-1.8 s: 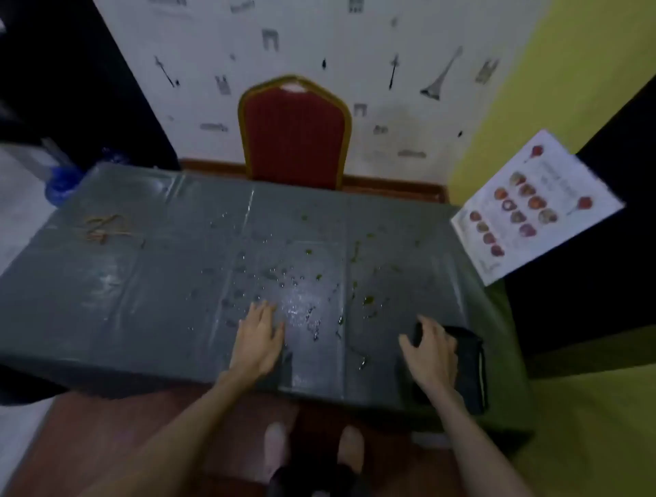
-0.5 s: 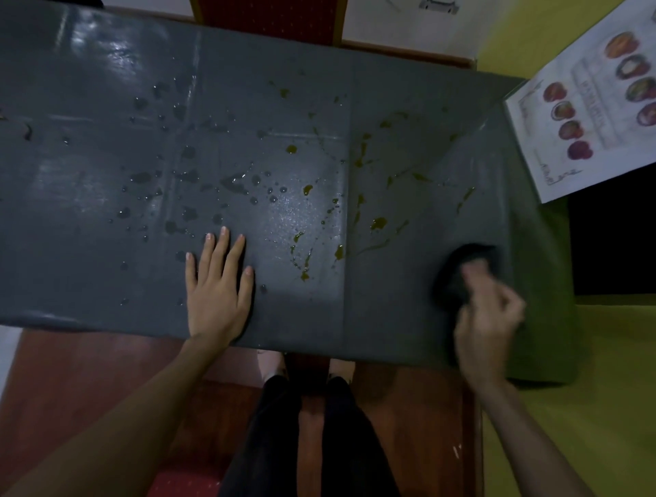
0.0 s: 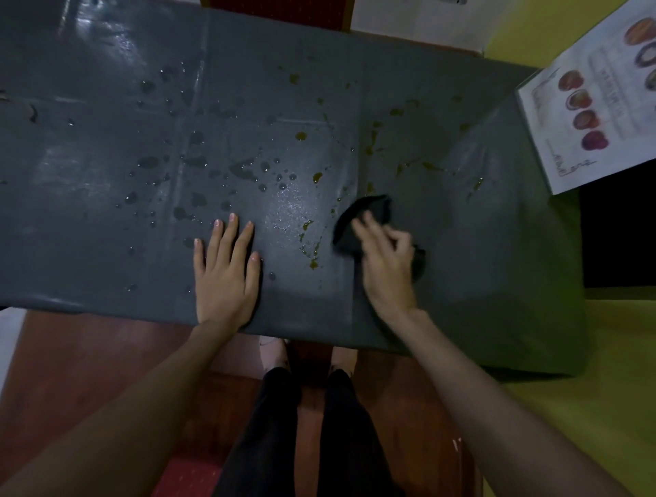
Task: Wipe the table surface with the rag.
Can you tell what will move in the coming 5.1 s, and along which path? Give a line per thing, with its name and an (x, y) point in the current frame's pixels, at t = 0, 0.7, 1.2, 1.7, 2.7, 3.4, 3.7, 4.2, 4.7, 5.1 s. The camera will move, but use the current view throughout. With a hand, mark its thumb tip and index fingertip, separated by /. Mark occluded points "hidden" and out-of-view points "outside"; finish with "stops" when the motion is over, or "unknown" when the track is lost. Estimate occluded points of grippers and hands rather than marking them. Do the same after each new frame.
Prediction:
dark cleaning rag: (371, 232) (380, 212) (364, 290) (306, 320) (342, 182) (371, 131) (447, 152) (347, 74) (479, 101) (306, 33)
left hand: (251, 252)/(244, 224) (231, 246)/(224, 213) (230, 251)/(228, 221) (230, 249)/(229, 223) (270, 149)/(261, 124) (266, 145)/(259, 123) (267, 135)/(258, 115) (245, 92)/(235, 69) (244, 94)/(234, 71) (236, 86)/(227, 62)
right hand: (375, 253)/(361, 221) (382, 226)/(379, 193) (396, 303)/(369, 276) (337, 342)/(297, 318) (344, 208)/(331, 178) (370, 165)/(357, 130) (457, 189)/(457, 147) (361, 110)/(341, 75) (483, 115)/(501, 96) (324, 67)/(310, 28)

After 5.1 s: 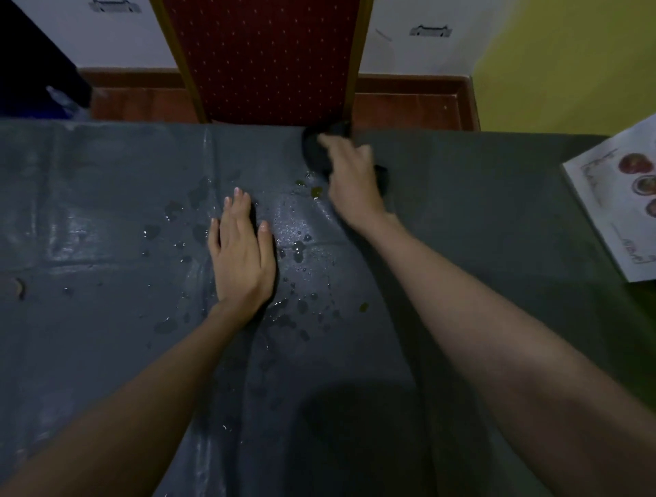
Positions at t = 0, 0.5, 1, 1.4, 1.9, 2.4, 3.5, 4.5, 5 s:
dark cleaning rag: (336, 160) (473, 186) (295, 268) (458, 239) (352, 369) (314, 239) outside (413, 338) (258, 426)
left hand: (258, 223)/(243, 193) (243, 254)/(230, 225) (227, 256)/(214, 225) (226, 300)/(219, 269) (207, 330)/(201, 290) (181, 357)/(171, 316) (150, 399)/(151, 352) (130, 391)/(138, 345) (118, 387)/(124, 341)
right hand: (351, 176)/(329, 137) (479, 199)/(482, 164) (317, 288)/(276, 270) (449, 254)/(448, 215) (387, 387)/(351, 349) (315, 258)/(293, 225) outside/(268, 473) (399, 348)/(421, 321) (273, 447)/(251, 415)

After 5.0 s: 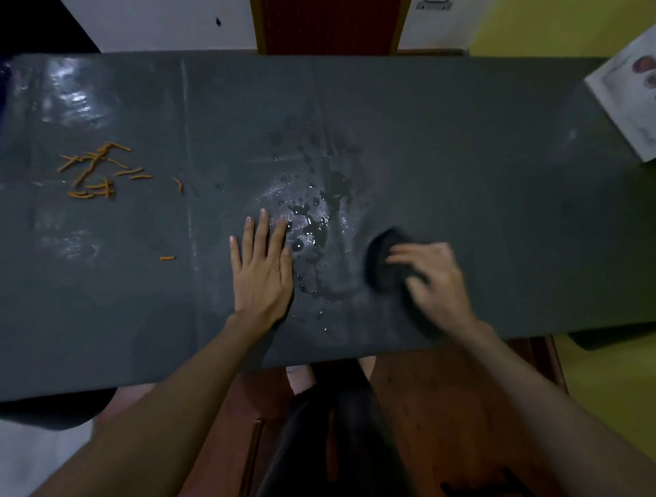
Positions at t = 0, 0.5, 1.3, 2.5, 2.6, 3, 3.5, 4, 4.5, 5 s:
dark cleaning rag: (398, 262) (357, 163) (351, 109) (316, 132) (373, 77) (267, 82) (408, 98) (307, 229) (291, 214) (409, 191)
left hand: (281, 247)/(275, 217) (265, 183)/(255, 159) (256, 181)/(238, 154) (253, 183)/(232, 163) (253, 183)/(233, 163) (242, 177)/(218, 155) (253, 202)/(236, 182) (231, 221)/(216, 199) (225, 244)/(204, 210) (125, 259)/(100, 235)
right hand: (413, 274)/(390, 257) (360, 181)/(345, 151) (352, 125)/(339, 97) (349, 129)/(313, 119) (390, 97)/(372, 66) (280, 98)/(249, 76) (405, 112)/(401, 87) (336, 232)/(297, 233) (308, 242)/(276, 217) (405, 194)/(416, 174)

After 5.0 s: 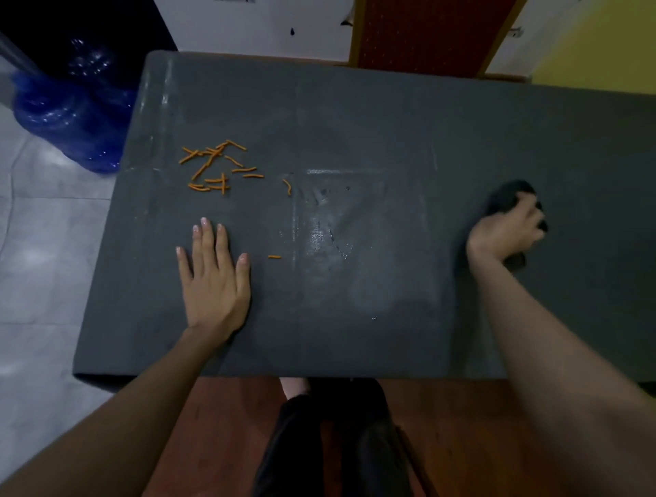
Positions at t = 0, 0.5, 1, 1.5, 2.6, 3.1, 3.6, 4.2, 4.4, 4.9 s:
dark cleaning rag: (516, 217) (337, 253) (406, 274) (510, 326) (331, 272) (331, 198) (346, 244) (351, 195) (261, 170) (231, 131)
left hand: (240, 253)/(214, 226) (236, 254)/(214, 227) (239, 255)/(214, 227) (225, 281)/(211, 249) (226, 283)/(213, 252) (225, 282)/(212, 252) (155, 211)/(146, 184) (157, 203)/(150, 174) stops
right hand: (512, 220)/(524, 201) (369, 276)/(328, 260) (401, 307)/(390, 270) (491, 356)/(500, 318) (370, 281)/(337, 255) (340, 223)/(320, 190) (319, 255)/(344, 230) (337, 199)/(358, 182) (255, 188)/(262, 156) (247, 153)/(228, 123)

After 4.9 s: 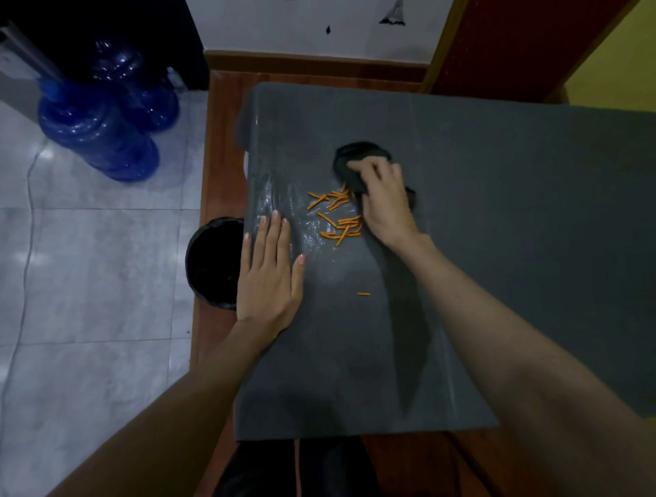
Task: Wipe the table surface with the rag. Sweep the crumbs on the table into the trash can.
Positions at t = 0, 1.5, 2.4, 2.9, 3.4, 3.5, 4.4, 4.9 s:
dark cleaning rag: (367, 176) (379, 236) hidden hidden (352, 247) (352, 247) (294, 208) (404, 231)
black lined trash can: (226, 262) (226, 262) (224, 261) (199, 258) (121, 245) (145, 250) (162, 255) (164, 253)
pile of orange stick crumbs: (338, 215) (297, 238) stops
left hand: (296, 255)/(279, 221) (252, 246)/(247, 208) (197, 289)/(184, 280) (180, 292)/(157, 278) (78, 307)/(62, 266) (86, 312)/(70, 272) (106, 308)/(84, 273) (106, 303)/(89, 267)
right hand: (378, 196)/(356, 165) (373, 247)/(388, 217) (241, 242)/(252, 224) (222, 230)/(234, 217) (180, 200)/(197, 177) (222, 188)/(232, 163) (321, 224)/(302, 206) (396, 248)/(409, 230)

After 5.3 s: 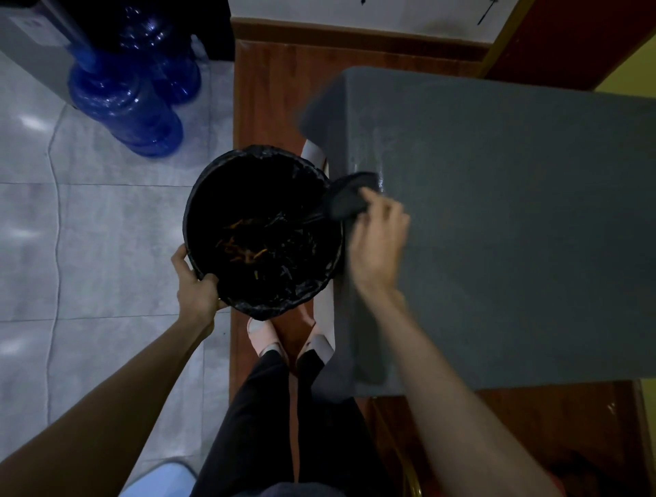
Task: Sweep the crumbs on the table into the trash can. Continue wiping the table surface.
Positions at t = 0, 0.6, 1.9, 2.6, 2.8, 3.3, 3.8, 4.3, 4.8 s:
dark cleaning rag: (355, 201) (301, 203) (441, 224) (441, 224) (441, 224) (441, 224) (430, 208) (388, 254) (391, 327)
left hand: (211, 279)/(193, 245) (209, 279)/(191, 244) (203, 270)/(187, 236) (232, 260)/(220, 241) (238, 252)/(228, 244) (201, 261)/(186, 258) (272, 276)/(253, 251) (357, 343)/(334, 319) (365, 360)/(330, 336)
right hand: (367, 216)/(367, 191) (291, 200)/(307, 207) (346, 186)/(369, 160) (279, 209)/(293, 208) (287, 213)/(300, 210) (254, 225)/(275, 205) (397, 215)/(412, 176) (418, 293)/(396, 265) (412, 375)/(395, 342)

